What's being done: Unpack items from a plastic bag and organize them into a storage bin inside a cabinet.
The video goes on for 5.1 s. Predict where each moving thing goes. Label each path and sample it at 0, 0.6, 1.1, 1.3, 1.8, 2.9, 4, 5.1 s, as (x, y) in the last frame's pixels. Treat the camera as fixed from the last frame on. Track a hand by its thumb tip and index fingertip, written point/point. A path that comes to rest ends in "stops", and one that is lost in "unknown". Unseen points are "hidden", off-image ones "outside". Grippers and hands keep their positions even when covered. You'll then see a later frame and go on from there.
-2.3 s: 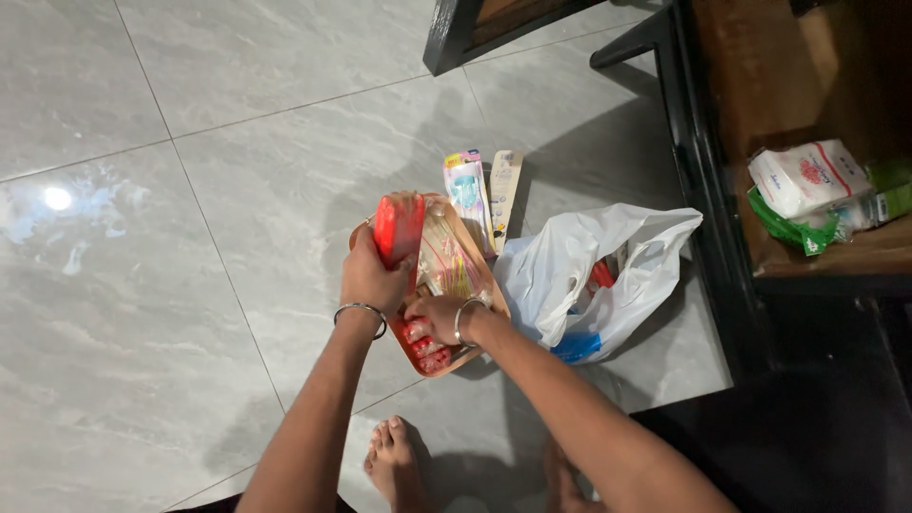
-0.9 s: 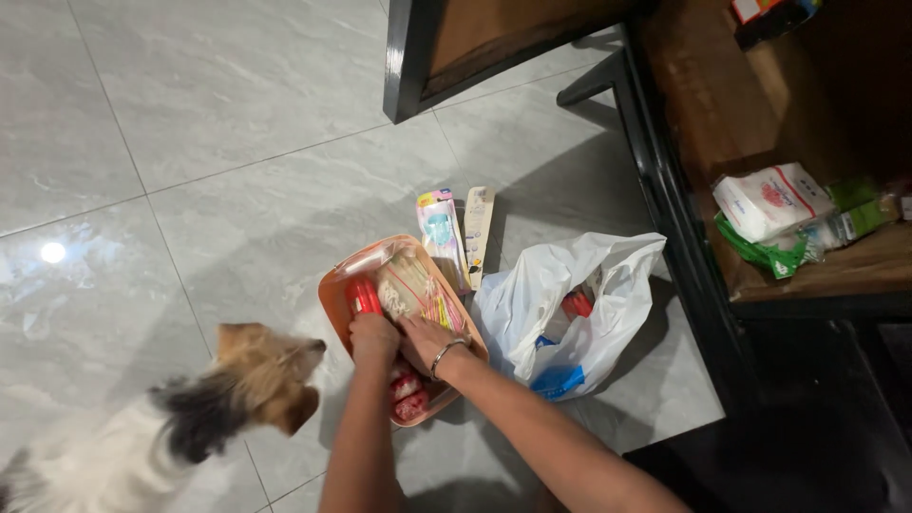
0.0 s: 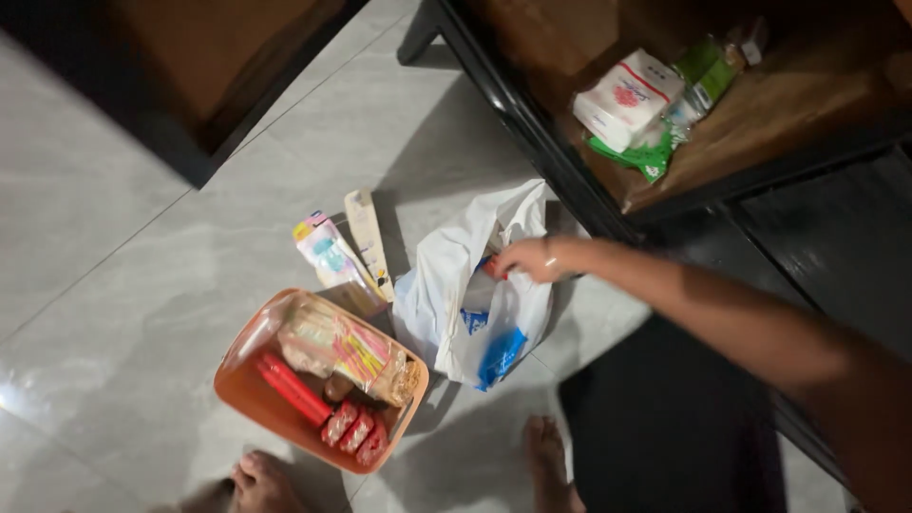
red packet: (292, 388) (292, 388) (292, 388) (292, 388) (238, 385) (206, 366) (269, 398) hidden
red packet with white label: (494, 266) (468, 248) (472, 230) (471, 222) (283, 346) (289, 335) (252, 346) (246, 337)
orange storage bin: (322, 380) (281, 346) (244, 369) (258, 349) (264, 371) (264, 371) (319, 382) (304, 358)
orange and white single toothbrush pack: (368, 242) (368, 242) (299, 191) (266, 194) stops
left hand: (299, 387)/(288, 344) (214, 310)/(200, 283) (219, 288)/(213, 274) (247, 272)/(240, 256) (248, 365)/(258, 353) (276, 410)/(286, 390) (278, 366)/(290, 353) (256, 302)/(258, 298)
right hand: (526, 274)/(504, 275) (456, 264)/(470, 244) (464, 263)/(488, 239) (470, 258)/(499, 227) (296, 358)/(312, 315) (317, 352)/(329, 309) (315, 361)/(317, 336) (305, 425)/(306, 368)

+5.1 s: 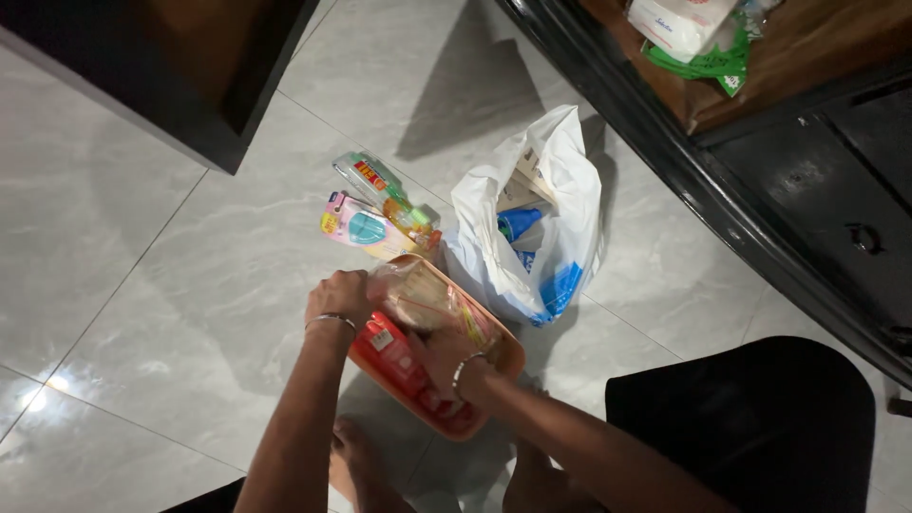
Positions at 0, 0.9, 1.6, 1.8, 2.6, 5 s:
red packet with white label: (390, 351) (371, 376) stops
white plastic shopping bag: (527, 221) (503, 230) (492, 230) (491, 238) (508, 251) (591, 174)
orange storage bin: (433, 346) (423, 369) hidden hidden hidden hidden
blue coconut oil bottle: (526, 261) (526, 261) (526, 261) (526, 261) (490, 266) hidden
left hand: (365, 295)/(363, 289) (381, 291)/(367, 260) (427, 301)/(465, 267) (444, 307)/(460, 290) (450, 319)/(458, 292) unknown
right hand: (436, 393)/(420, 341) (526, 220)/(513, 211) (480, 322)/(477, 272) (499, 316)/(531, 254) (506, 282)/(490, 250) unknown

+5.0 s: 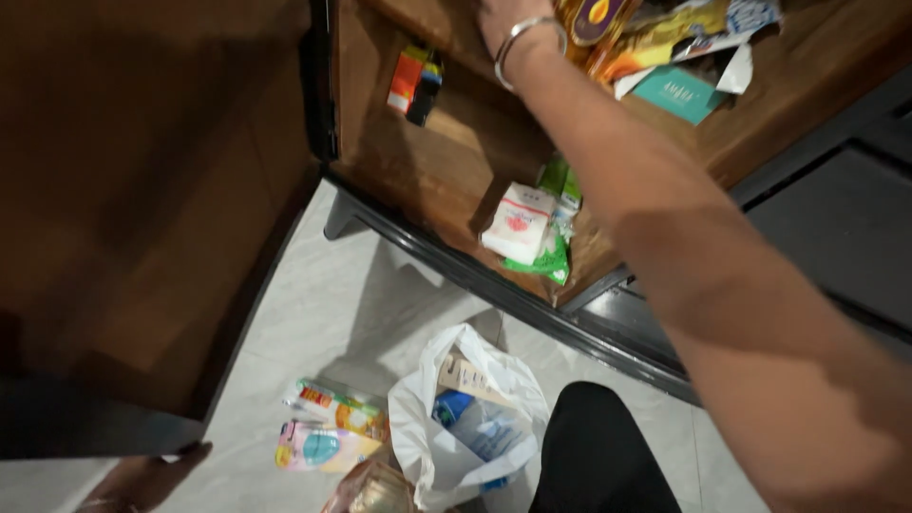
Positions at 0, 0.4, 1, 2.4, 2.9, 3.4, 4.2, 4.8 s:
white plastic shopping bag: (465, 416) (465, 416) (465, 416) (465, 416) (465, 416) (465, 416) (450, 402) (446, 402)
blue coconut oil bottle: (452, 408) (452, 408) (436, 418) hidden hidden hidden hidden hidden
black-framed wooden cabinet door: hidden (165, 262) (179, 277) (178, 191) (166, 184) (176, 219) (207, 318) (207, 318)

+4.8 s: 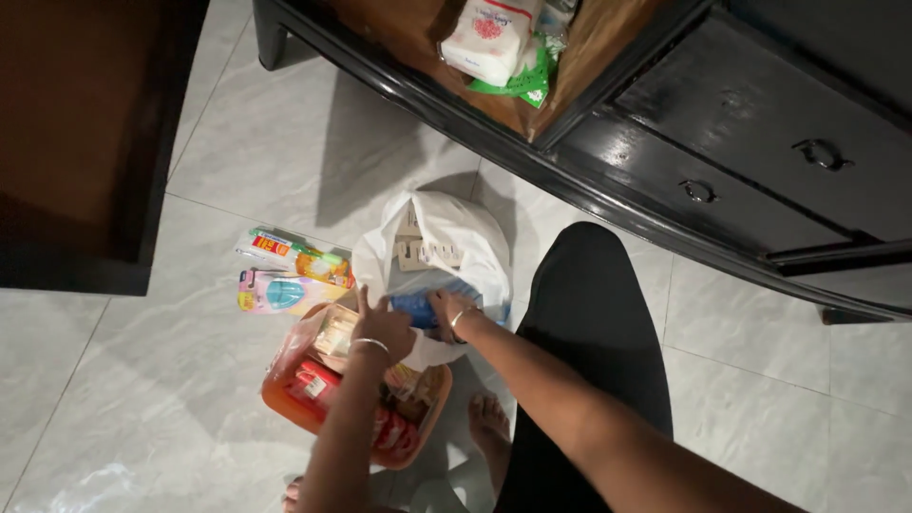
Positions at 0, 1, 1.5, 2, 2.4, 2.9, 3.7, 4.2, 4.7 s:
white plastic shopping bag: (432, 276) (450, 289) (446, 289) (442, 279) (430, 278) (488, 268) stops
blue plastic bottle: (416, 308) outside hidden hidden hidden hidden outside stops
orange toothbrush multipack: (430, 254) (430, 254) (430, 254) (430, 254) (430, 254) (442, 257) (416, 290) outside (302, 397)
purple toothbrush multipack: hidden hidden hidden hidden hidden hidden (469, 235) (499, 310) (434, 303)
left hand: (410, 335)/(401, 329) (430, 331)/(429, 320) (423, 330)/(438, 316) (406, 314)/(416, 293) (409, 321)/(409, 285) (387, 382)/(359, 332) (433, 363)/(412, 340) (486, 360)/(493, 320) (432, 334)/(423, 315)
right hand: (433, 337)/(431, 296) outside unknown

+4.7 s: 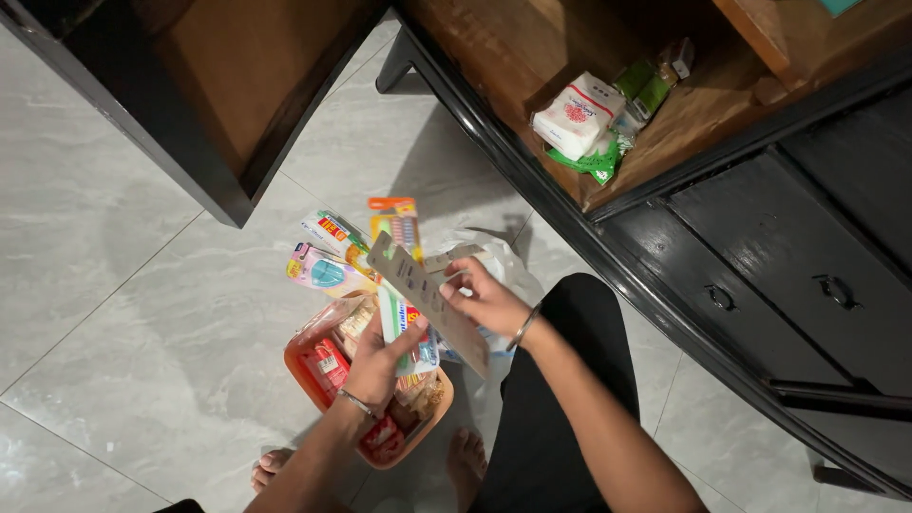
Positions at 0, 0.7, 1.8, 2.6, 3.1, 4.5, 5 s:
orange toothbrush multipack: (403, 292) (370, 250) (366, 252) (359, 251) (325, 255) (373, 179) (373, 179)
purple toothbrush multipack: (428, 302) (418, 265) (417, 258) (414, 256) (381, 262) (415, 159) (415, 159)
orange toothbrush multipack: (453, 258) (453, 258) (457, 260) (511, 261) (469, 278) (408, 328) (376, 380)
left hand: (421, 325)/(418, 305) (410, 310)/(395, 294) (410, 312)/(391, 285) (407, 315)/(390, 290) (376, 323)/(355, 297) (362, 323)/(369, 329) (350, 365)/(340, 370)
right hand: (444, 293)/(445, 276) (436, 291)/(423, 274) (461, 266)/(464, 263) (513, 272)/(503, 235) (468, 250)/(459, 241) (392, 321)/(395, 303) (368, 396)/(372, 330)

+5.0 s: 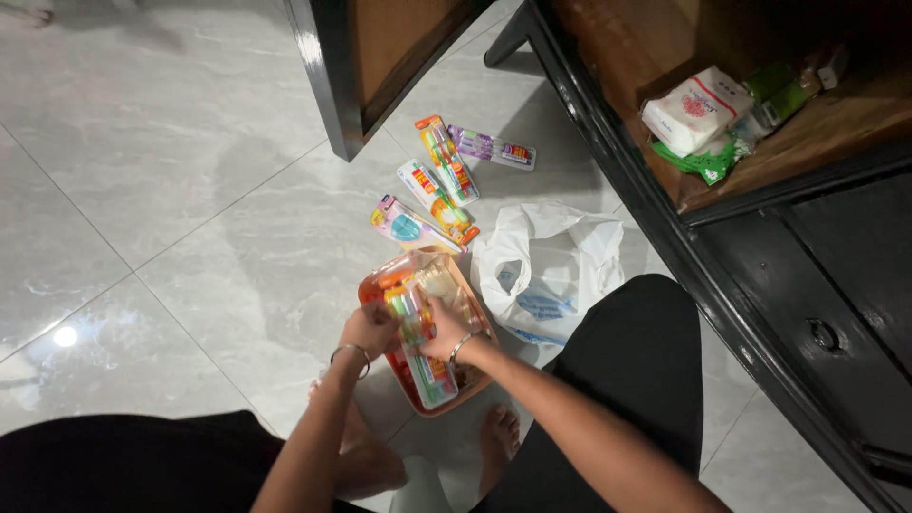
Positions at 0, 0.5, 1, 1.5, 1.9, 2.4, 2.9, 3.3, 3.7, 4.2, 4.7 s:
white plastic shopping bag: (549, 271) (549, 271) (549, 271) (549, 271) (564, 251) (582, 249) (557, 266) stops
clear bag of cotton swabs: (445, 296) (445, 296) (445, 296) (445, 296) (445, 296) (445, 296) (440, 280) (433, 282) (433, 292) (436, 302) (437, 304)
left hand: (400, 319)/(390, 322) (398, 317)/(384, 313) (399, 314)/(392, 300) (393, 299)/(376, 271) (384, 279)/(387, 259) (384, 274)/(389, 251) (384, 290)/(381, 282) (405, 300)/(400, 295) (391, 290)/(368, 277) (376, 296)/(385, 278) (382, 285)/(381, 274)
right hand: (411, 351)/(426, 292) (425, 340)/(426, 303) (417, 348)/(416, 315) (464, 243)/(458, 225) (483, 238)/(492, 219) (510, 240)/(510, 213) (444, 279)/(430, 257) (426, 314)/(413, 298) (448, 349)/(444, 332) (437, 294)/(443, 273) (434, 296)/(441, 271)

